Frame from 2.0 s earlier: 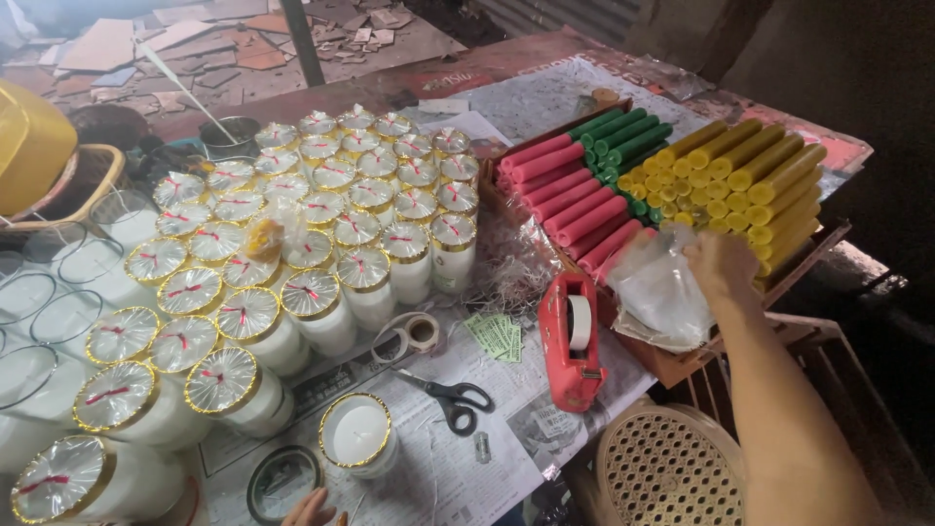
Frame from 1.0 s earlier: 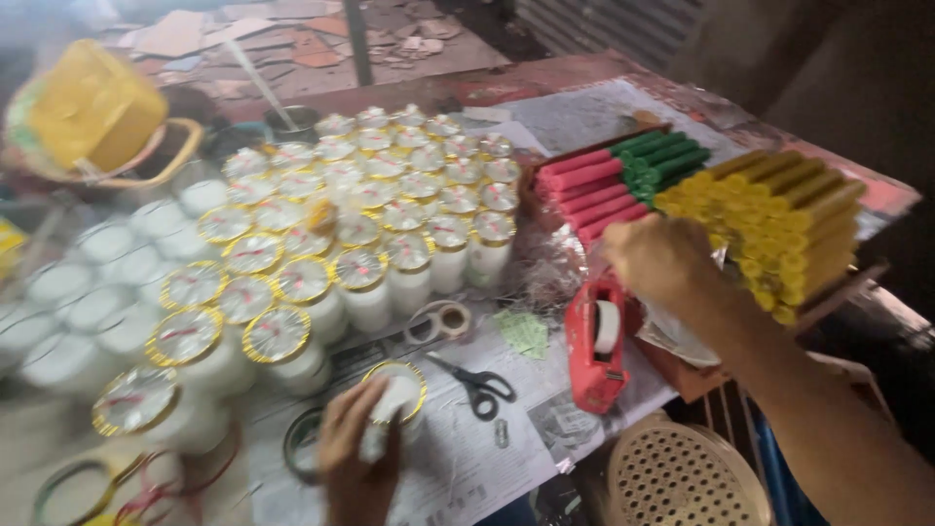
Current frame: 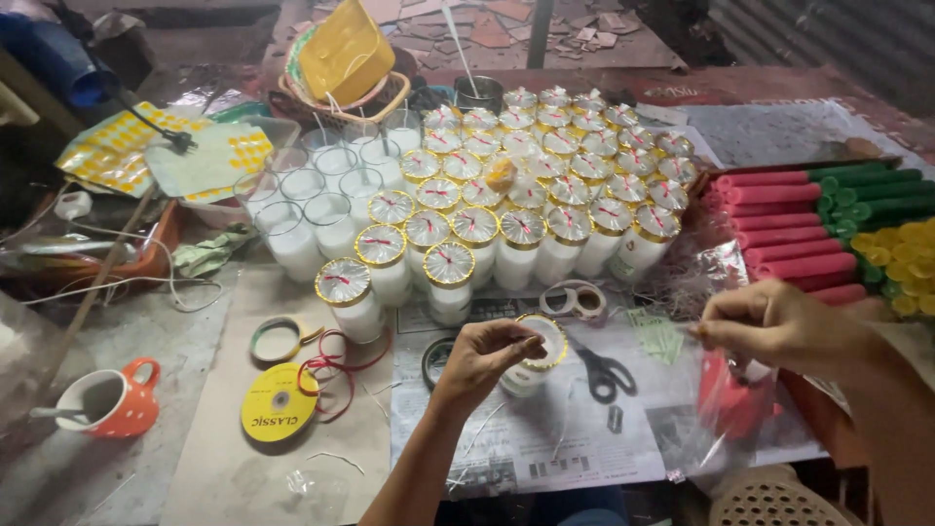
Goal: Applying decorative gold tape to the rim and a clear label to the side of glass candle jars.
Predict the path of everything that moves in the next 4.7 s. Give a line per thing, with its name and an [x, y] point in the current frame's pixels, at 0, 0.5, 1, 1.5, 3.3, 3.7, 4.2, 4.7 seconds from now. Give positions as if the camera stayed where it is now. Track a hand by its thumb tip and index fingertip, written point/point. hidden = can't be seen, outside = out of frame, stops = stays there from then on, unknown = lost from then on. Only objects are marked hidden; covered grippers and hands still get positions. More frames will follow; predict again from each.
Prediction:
white glass candle jar with gold rim: [532, 355] [532, 355] [532, 355] [532, 355] [532, 355] [532, 355] [538, 356] [576, 335]
clear plastic wrapper: [723, 402] [573, 476] [554, 473] [546, 430] [505, 429] [517, 418] [477, 357] [534, 364]
left hand: [539, 345]/[542, 341] [566, 422]/[550, 444] [542, 443]/[536, 434] [575, 502]/[581, 525] [466, 385]/[470, 383] [471, 414]/[485, 400] [434, 373]/[453, 334] [528, 366]/[525, 344]
right hand: [698, 341]/[710, 358] [551, 457]/[559, 451] [562, 454]/[575, 438] [562, 419]/[569, 398] [537, 444]/[544, 450] [546, 426]/[551, 377] [533, 359]/[545, 309] [593, 354]/[637, 320]

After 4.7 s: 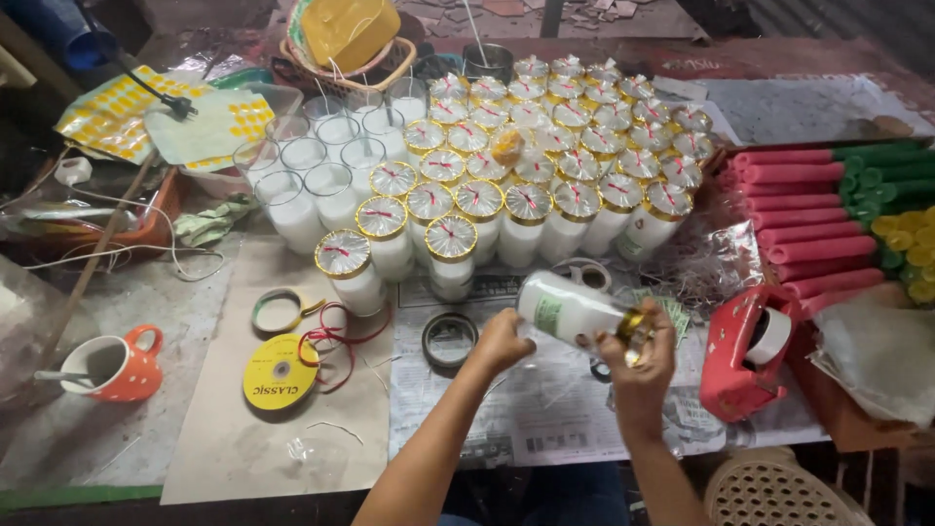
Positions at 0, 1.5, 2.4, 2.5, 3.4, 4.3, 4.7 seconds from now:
white glass candle jar with gold rim: [581, 317] [544, 326] [529, 323] stops
clear plastic wrapper: [538, 345] [545, 343] [537, 290] [539, 284] [538, 282] [547, 301] [530, 313]
left hand: [532, 346]/[529, 324] [508, 340]/[511, 331] [496, 281]/[499, 270] [484, 264]/[487, 251] [529, 267]/[495, 249] [611, 329]/[580, 302] [542, 258]/[532, 267]
right hand: [599, 337]/[645, 304] [587, 317]/[585, 303] [587, 287]/[584, 284] [599, 280]/[595, 278] [578, 318]/[553, 291] [623, 324]/[620, 313] [554, 372]/[565, 326]

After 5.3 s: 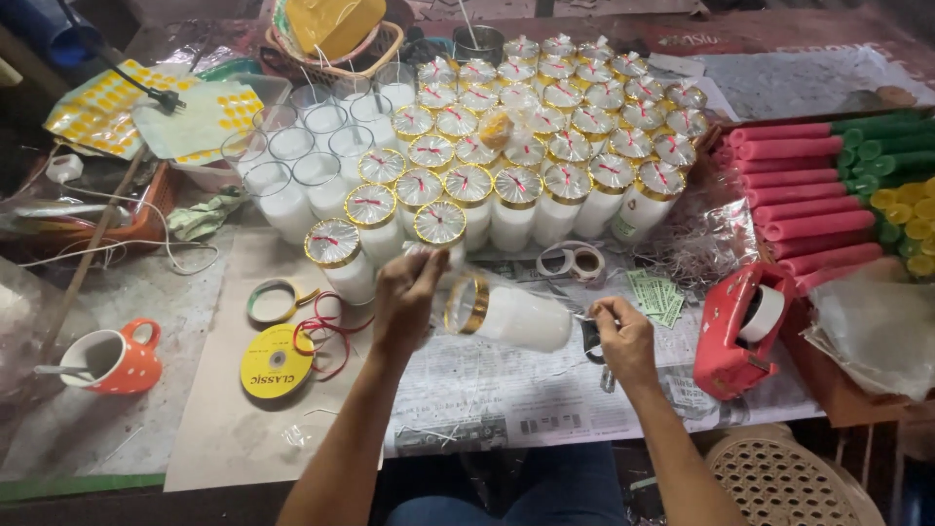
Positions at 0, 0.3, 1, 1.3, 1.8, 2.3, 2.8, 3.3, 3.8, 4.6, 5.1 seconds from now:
white glass candle jar with gold rim: [508, 314] [519, 343] [527, 340] [527, 345] [520, 335] stops
clear plastic wrapper: [500, 313] [503, 344] [492, 344] [504, 349] [496, 340] [500, 342] [494, 344] [503, 345] stops
left hand: [445, 255]/[450, 275] [428, 306]/[437, 319] [393, 338]/[392, 334] [432, 312]/[441, 333] [419, 315]/[430, 319] [433, 360]/[425, 332] [398, 319]/[385, 316] [499, 329]/[489, 330] [497, 324]/[486, 331] [496, 338]/[487, 330] [490, 333]/[480, 332]
right hand: [598, 315]/[589, 319] [595, 325]/[588, 327] [599, 322]/[594, 321] [596, 332]/[595, 328] [598, 323]/[592, 320] [606, 328]/[600, 321] [605, 321]/[601, 318] [595, 327]/[596, 314] [565, 329]/[567, 317] [555, 333]/[557, 326] [556, 328]/[562, 330]

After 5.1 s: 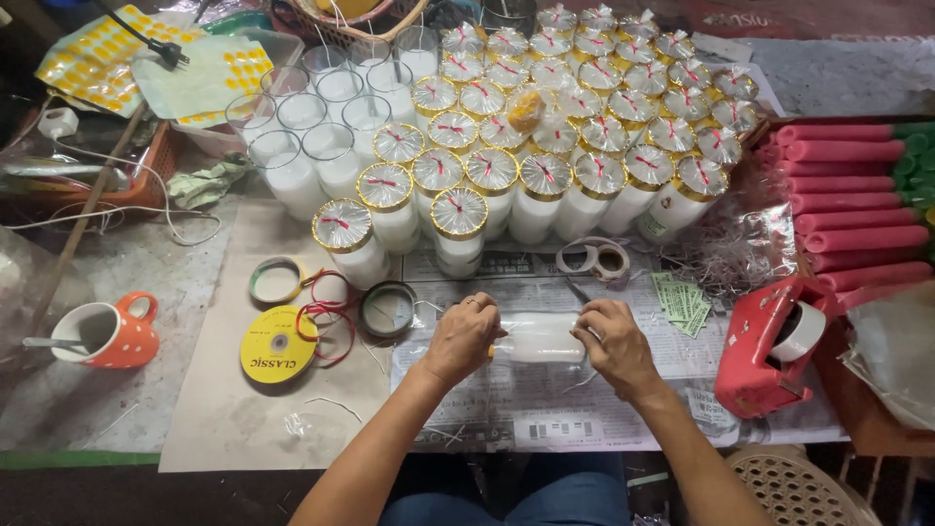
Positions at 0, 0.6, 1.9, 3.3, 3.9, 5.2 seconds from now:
left hand: [501, 332]/[491, 330] [494, 323]/[502, 322] [484, 350]/[504, 310] [490, 360]/[505, 312] [484, 357]/[503, 310] [492, 360]/[499, 306]
right hand: [573, 332]/[579, 334] [577, 326]/[587, 332] [791, 377]/[788, 382] [552, 294]/[564, 280] [823, 379]/[819, 377] [606, 357]/[604, 349]

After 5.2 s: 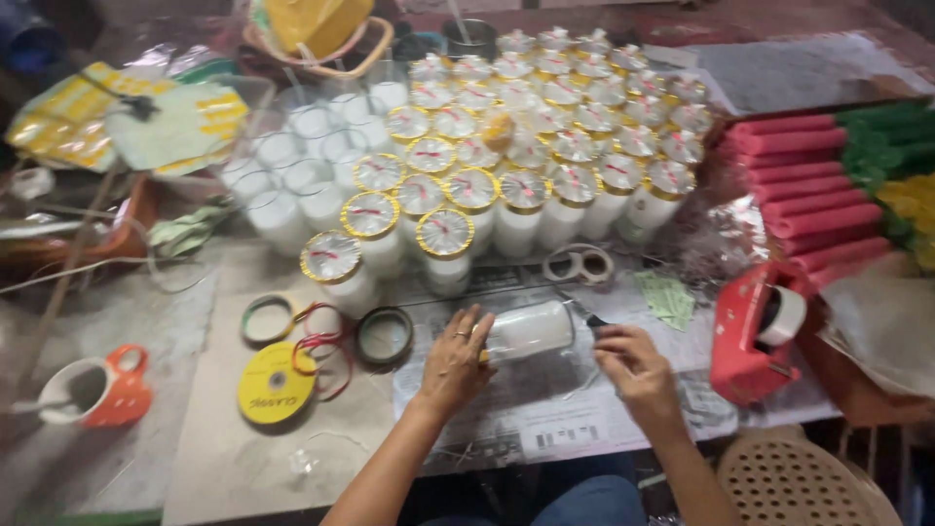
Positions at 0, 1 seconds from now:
right hand: [602, 355]/[599, 348] [527, 319]/[523, 314]

